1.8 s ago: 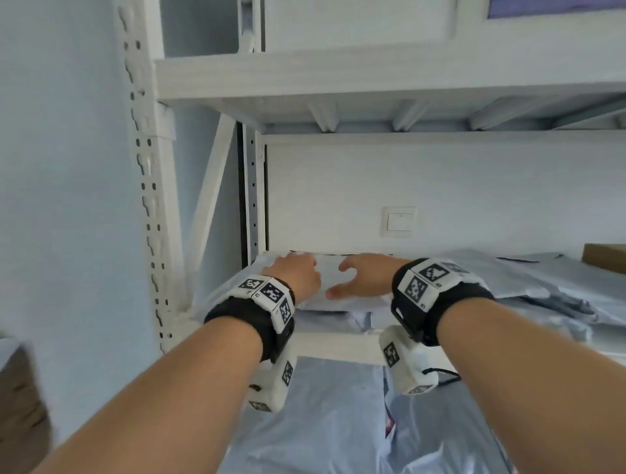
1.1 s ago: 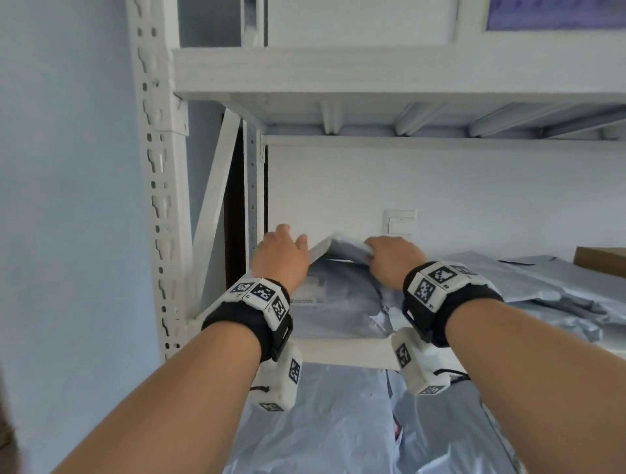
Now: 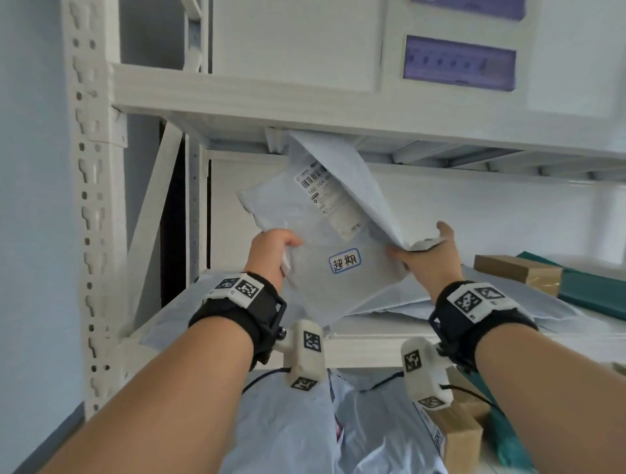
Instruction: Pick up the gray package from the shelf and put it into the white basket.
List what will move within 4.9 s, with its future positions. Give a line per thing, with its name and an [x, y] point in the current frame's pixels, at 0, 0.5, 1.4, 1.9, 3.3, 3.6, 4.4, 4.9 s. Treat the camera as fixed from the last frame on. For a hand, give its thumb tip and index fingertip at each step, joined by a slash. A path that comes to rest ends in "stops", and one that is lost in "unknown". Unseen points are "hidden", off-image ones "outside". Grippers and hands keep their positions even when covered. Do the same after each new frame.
gray package with blue-bordered sticker: [331, 233] [384, 259] outside outside outside outside outside outside
left hand: [303, 240]/[301, 238] [334, 252]/[334, 242] [553, 303]/[531, 287] outside outside outside outside outside
right hand: [392, 244]/[442, 224] [393, 227]/[417, 213] outside outside outside outside outside outside

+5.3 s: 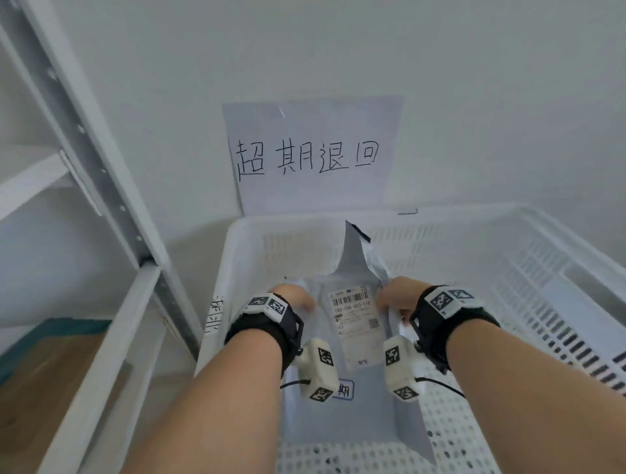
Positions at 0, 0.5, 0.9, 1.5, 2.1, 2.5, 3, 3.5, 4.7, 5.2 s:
gray package with blue-bordered sticker: [350, 347] [329, 382] [331, 391] [328, 390] [328, 390] hidden hidden hidden hidden hidden
left hand: [311, 302]/[298, 296] [285, 358]/[264, 346] [289, 358]/[274, 360] [314, 299]/[309, 299] [280, 281]/[278, 274] outside outside unknown
right hand: [381, 311]/[381, 307] [357, 352]/[364, 353] [369, 364]/[369, 370] [339, 294]/[342, 298] [311, 276]/[311, 278] outside outside outside unknown

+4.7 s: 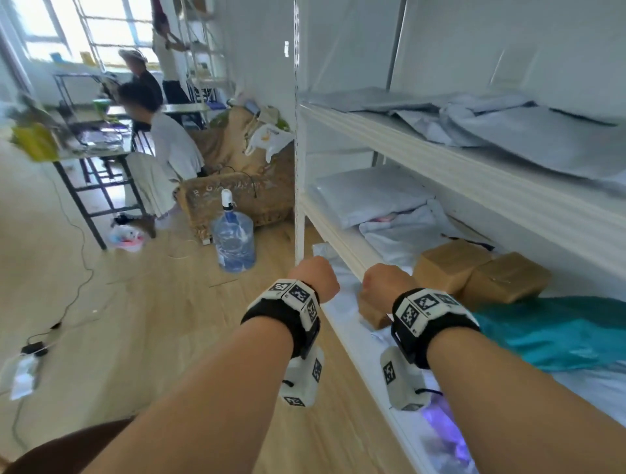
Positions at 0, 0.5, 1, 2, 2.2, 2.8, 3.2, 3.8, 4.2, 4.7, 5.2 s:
gray package with yellow-marked label: [352, 100] [352, 100] [352, 100] [342, 98] [336, 94] [314, 102] [311, 111] [308, 71] [304, 64] [338, 65] [356, 92]
left hand: [330, 279]/[327, 278] [281, 179]/[284, 184] [299, 112]/[306, 114] [325, 99]/[318, 93] [321, 99]/[316, 98] [297, 111]/[303, 106] [305, 79]/[317, 105] [310, 57]/[314, 58] [312, 45]/[317, 46] [354, 45]/[359, 38] [369, 80]/[374, 80]
right hand: [366, 288]/[369, 291] [317, 188]/[319, 194] [320, 142]/[320, 148] [312, 139]/[318, 145] [317, 131]/[320, 138] [339, 90]/[345, 106] [339, 111]/[346, 108] [335, 66]/[348, 57] [342, 58]/[346, 50] [375, 44]/[386, 44] [379, 89]/[397, 91]

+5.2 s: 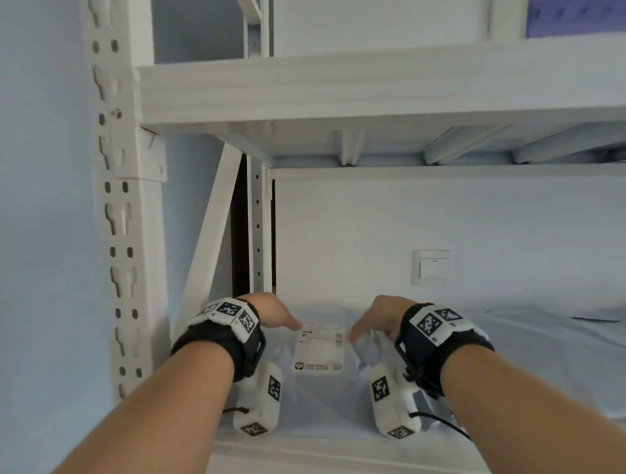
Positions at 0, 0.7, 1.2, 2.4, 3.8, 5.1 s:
gray package with yellow-marked label: [323, 364] [339, 412] [339, 412] [339, 412] [339, 412] hidden
wide gray package with blue-bordered sticker: [533, 347] [533, 347] [533, 347] [567, 272] outside hidden
left hand: [303, 322]/[282, 311] [389, 366]/[372, 353] [455, 379]/[461, 372] [513, 303]/[486, 290] outside unknown
right hand: [348, 337]/[362, 328] [491, 366]/[493, 344] [543, 434]/[508, 370] outside outside unknown

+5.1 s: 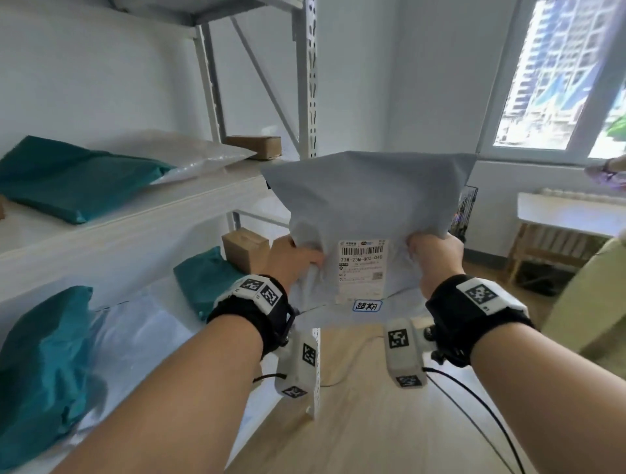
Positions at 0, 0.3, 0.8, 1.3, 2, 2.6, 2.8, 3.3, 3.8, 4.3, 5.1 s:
wide gray package with blue-bordered sticker: [364, 235] [391, 213] [403, 169] [391, 135] [335, 163] [317, 224] [320, 221] [327, 212] [327, 212] hidden hidden
left hand: [329, 257]/[318, 253] [359, 230]/[355, 227] [380, 187]/[373, 183] [369, 142]/[361, 140] [314, 163]/[296, 164] [294, 234]/[280, 243] [294, 220]/[285, 226] [296, 207]/[292, 212] [303, 175]/[294, 179] [318, 187]/[309, 191] [330, 299]/[326, 307]
right hand: [410, 244]/[413, 242] [428, 217]/[425, 213] [434, 171]/[432, 168] [416, 139]/[412, 133] [345, 158]/[345, 156] [316, 205]/[321, 210] [314, 214]/[314, 218] [301, 203]/[302, 208] [302, 170]/[300, 176] [314, 178]/[313, 184] [327, 273]/[326, 276]

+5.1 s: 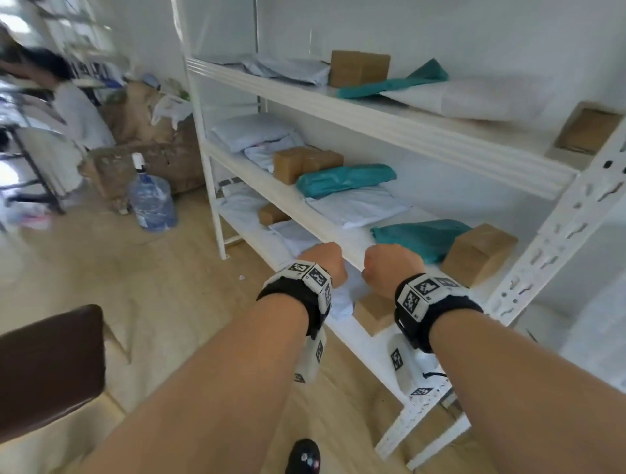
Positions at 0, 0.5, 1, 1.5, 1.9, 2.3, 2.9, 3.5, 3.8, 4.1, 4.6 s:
crumpled gray package with yellow-marked label: hidden [261, 71] [261, 71] [261, 71] [261, 71] [262, 64] [266, 35] [261, 15] [265, 17] [267, 21] [257, 31]
left hand: [339, 268]/[333, 268] [272, 189]/[273, 191] [233, 142]/[235, 144] [207, 111]/[212, 112] [216, 67]/[223, 66] [232, 60]/[238, 58] [239, 67]/[248, 66] [246, 44]/[248, 60] [242, 33]/[253, 55] [240, 34]/[253, 44] [239, 32]/[247, 27]
right hand: [373, 264]/[373, 268] [299, 180]/[302, 183] [262, 141]/[266, 149] [232, 102]/[234, 109] [235, 56]/[241, 52] [255, 68]/[261, 70] [261, 34]/[265, 36] outside [270, 11]/[259, 10] [267, 30]/[272, 32] [259, 14]/[271, 17]

